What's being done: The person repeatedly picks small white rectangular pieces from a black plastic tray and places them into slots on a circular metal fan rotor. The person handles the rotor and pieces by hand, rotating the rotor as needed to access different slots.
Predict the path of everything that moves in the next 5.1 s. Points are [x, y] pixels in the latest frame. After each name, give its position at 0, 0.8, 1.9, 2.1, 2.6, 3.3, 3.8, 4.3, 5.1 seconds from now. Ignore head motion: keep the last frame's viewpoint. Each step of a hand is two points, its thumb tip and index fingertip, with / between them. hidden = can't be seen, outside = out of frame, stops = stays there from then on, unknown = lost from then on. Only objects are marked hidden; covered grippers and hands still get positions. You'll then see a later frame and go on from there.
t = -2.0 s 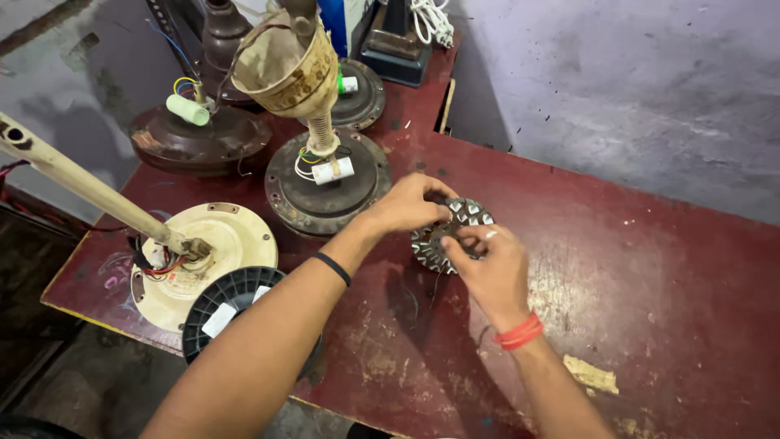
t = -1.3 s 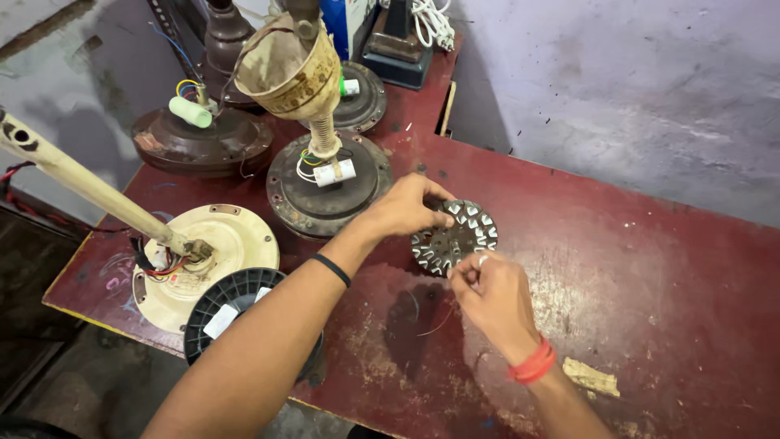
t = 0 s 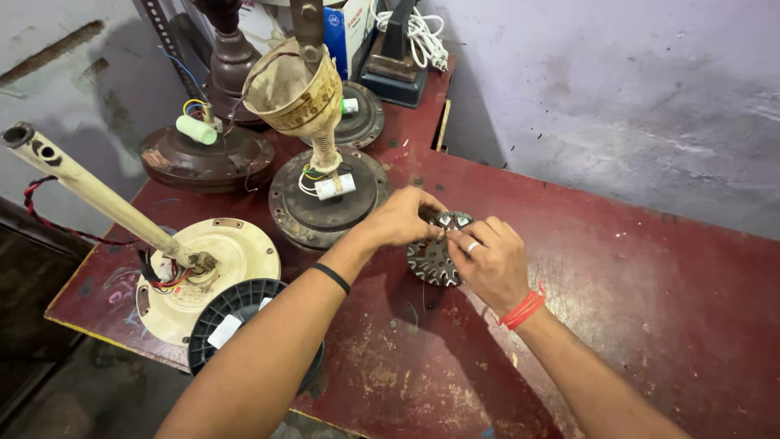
left hand: [439, 235]/[444, 217] [442, 233]/[447, 214] [425, 232]/[444, 213] [420, 226]/[445, 209] [443, 229]/[440, 208] [435, 227]/[440, 201] [439, 200]/[434, 195] [434, 191]/[430, 189] [420, 197]/[421, 190]
right hand: [451, 242]/[450, 235] [466, 233]/[469, 217] [456, 254]/[430, 246] [452, 254]/[435, 247] [467, 284]/[454, 277] [462, 195]/[466, 194] [452, 188]/[455, 186] [452, 224]/[450, 198] [442, 219]/[443, 201]

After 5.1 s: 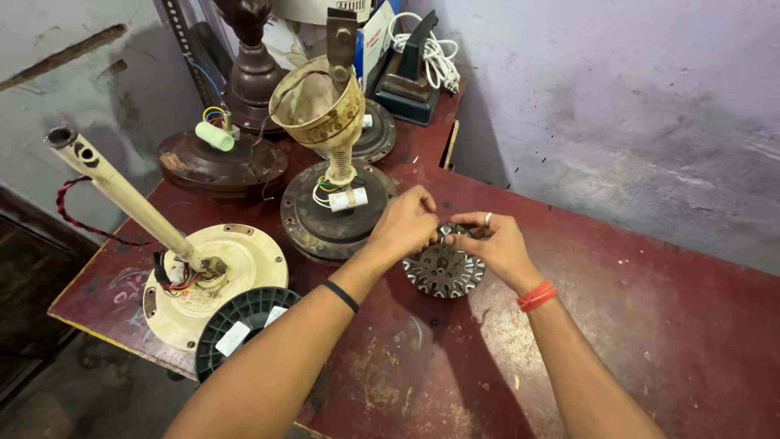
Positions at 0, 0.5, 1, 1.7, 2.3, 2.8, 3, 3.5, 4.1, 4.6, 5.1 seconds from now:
left hand: [430, 219]/[431, 212] [430, 225]/[430, 219] [430, 231]/[431, 226] [430, 251]/[432, 257] [424, 269]/[419, 277] [428, 280]/[430, 284] [435, 267]/[430, 271] [437, 244]/[424, 244] [441, 272]/[422, 279] [447, 250]/[433, 268] [431, 273]/[425, 282]
right hand: [451, 241]/[452, 223] [447, 247]/[444, 229] [447, 248]/[442, 232] [451, 260]/[446, 241] [450, 256]/[446, 246] [447, 254]/[447, 242] [448, 255]/[446, 240] [446, 244]/[444, 241] [448, 252]/[448, 246] stops

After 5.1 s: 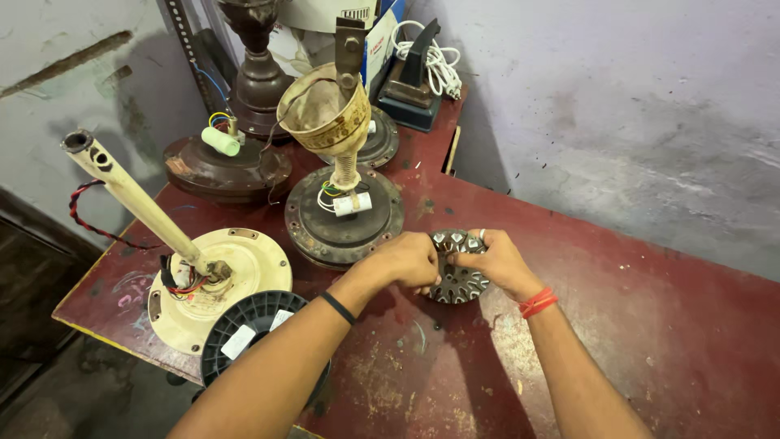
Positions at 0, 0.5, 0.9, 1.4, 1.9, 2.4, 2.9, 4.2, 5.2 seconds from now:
black ribbed plastic spool: [258, 343] [258, 343] [258, 343] [258, 343] [258, 343] [258, 343] [258, 343] [258, 343] [278, 340]
left hand: [435, 277]/[428, 286] [435, 292]/[428, 297] [433, 308]/[424, 307] [422, 316]/[425, 322] [449, 277]/[434, 269] [441, 248]/[447, 220] [441, 251]/[446, 233] [415, 215]/[419, 186] [335, 400]/[339, 284]
right hand: [454, 258]/[451, 248] [453, 259]/[450, 249] [452, 255]/[451, 242] [448, 259]/[448, 250] [454, 256]/[452, 249] [453, 268]/[464, 245] [462, 269]/[466, 251] [358, 378]/[345, 332] [379, 341]/[381, 311]

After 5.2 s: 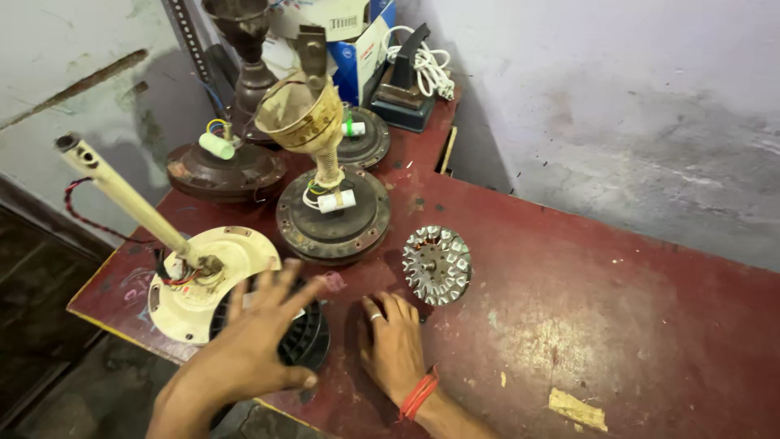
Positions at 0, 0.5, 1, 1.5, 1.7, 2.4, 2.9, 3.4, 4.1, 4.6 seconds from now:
black ribbed plastic spool: [267, 324] [276, 317] [273, 310] [273, 313] [275, 315] [259, 323] stops
thin copper wire: hidden hidden hidden hidden hidden [375, 287] hidden hidden hidden [410, 314]
left hand: [316, 379]/[322, 270] [323, 354]/[285, 259] [321, 354]/[281, 258] [314, 371]/[326, 265] [319, 360]/[294, 260] [307, 366]/[300, 268] [316, 345]/[332, 259] [465, 255]/[426, 272] [436, 269]/[432, 281] [443, 265]/[428, 294]
right hand: [364, 326]/[366, 298] [352, 331]/[356, 302] [353, 320]/[358, 309] [377, 294]/[378, 294] [382, 291]/[382, 292] [394, 289]/[394, 291] [388, 295]/[388, 299] [356, 322]/[362, 320] [384, 336]/[391, 335] [496, 326]/[495, 324]

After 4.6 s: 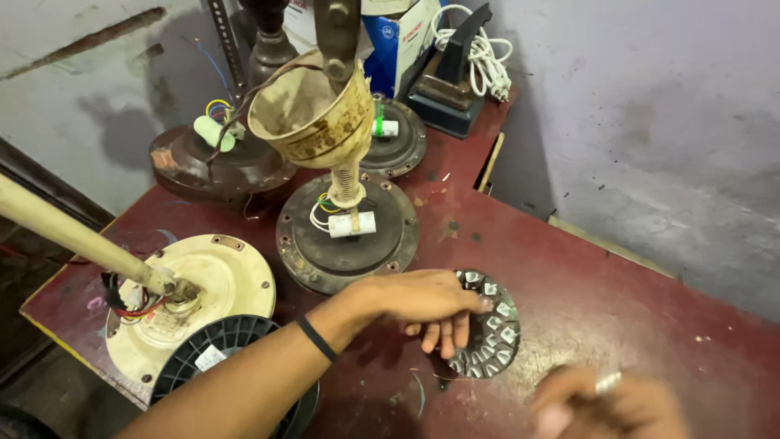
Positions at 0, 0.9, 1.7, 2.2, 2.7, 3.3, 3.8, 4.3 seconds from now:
round slotted metal fan rotor: [479, 323] [486, 307] [485, 315] [488, 316] [491, 310] stops
left hand: [478, 311]/[455, 345] [464, 359]/[461, 374] [496, 242]/[467, 283] [491, 273]/[485, 281] [489, 292]/[486, 294] [493, 264]/[483, 300] [485, 273]/[481, 298] [484, 269]/[483, 289]
right hand: [545, 415]/[543, 410] [500, 325]/[482, 299] [515, 291]/[503, 284] [500, 302]/[500, 275] [507, 287]/[509, 282] [522, 266]/[541, 255] [527, 276]/[519, 254] [521, 269]/[517, 256]

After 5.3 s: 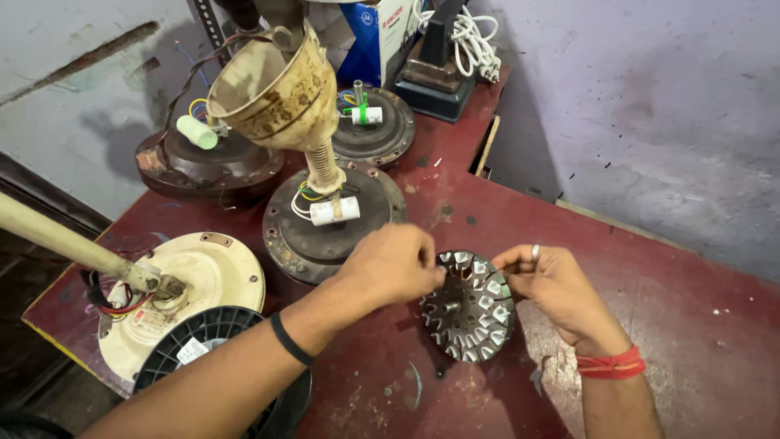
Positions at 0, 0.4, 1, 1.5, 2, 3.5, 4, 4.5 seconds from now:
left hand: [443, 279]/[422, 277] [472, 291]/[437, 295] [455, 302]/[439, 299] [442, 315]/[427, 316] [437, 330]/[423, 331] [438, 314]/[430, 313] [452, 305]/[435, 303] [451, 294]/[448, 290]
right hand: [503, 276]/[491, 268] [500, 274]/[491, 268] [500, 273]/[485, 263] [490, 287]/[489, 259] [478, 282]/[481, 261] [472, 291]/[491, 253] [470, 290]/[486, 254] [469, 306]/[484, 249]

